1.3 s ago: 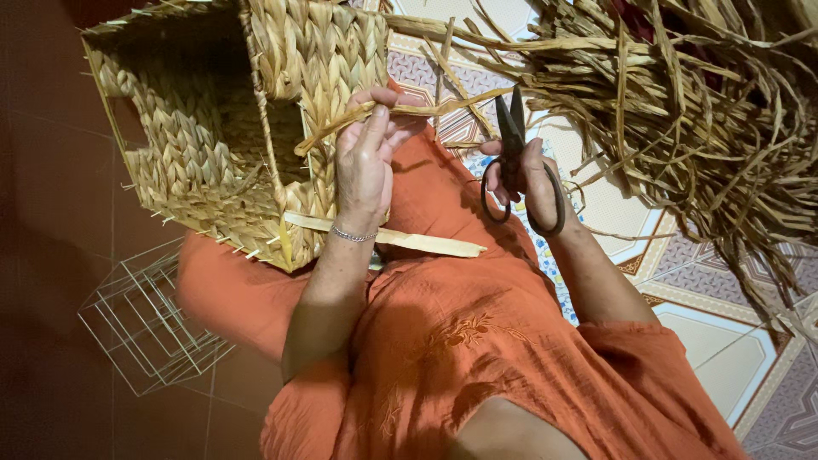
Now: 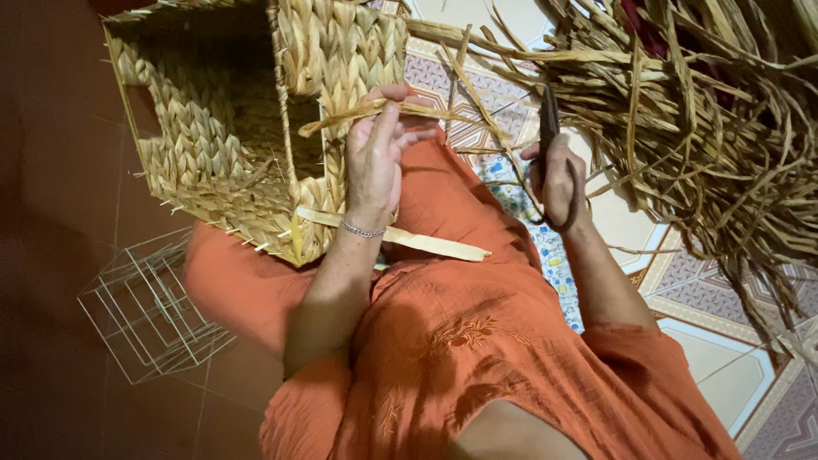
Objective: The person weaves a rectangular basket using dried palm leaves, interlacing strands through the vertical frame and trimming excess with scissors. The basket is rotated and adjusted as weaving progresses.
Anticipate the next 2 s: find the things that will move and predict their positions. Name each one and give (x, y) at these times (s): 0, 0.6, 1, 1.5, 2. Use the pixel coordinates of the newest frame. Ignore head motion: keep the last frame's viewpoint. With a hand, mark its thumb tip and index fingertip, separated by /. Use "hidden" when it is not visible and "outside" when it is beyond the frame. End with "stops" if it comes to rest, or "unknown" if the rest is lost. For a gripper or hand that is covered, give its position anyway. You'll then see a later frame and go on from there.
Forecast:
woven rectangular basket: (256, 125) (256, 125) (256, 125) (276, 115) (268, 111)
black metal scissors: (551, 156) (512, 171) (517, 155) stops
narrow tan dried leaf strip: (404, 110) (455, 151) hidden hidden hidden
left hand: (391, 104)/(405, 93) (438, 165)/(454, 138) (341, 161)/(329, 123) (314, 80)/(302, 76) (307, 85)/(304, 79)
right hand: (553, 138)/(525, 159) (530, 111)/(506, 99) (516, 30)/(506, 19) (366, 84)/(355, 68) (333, 98)/(314, 79)

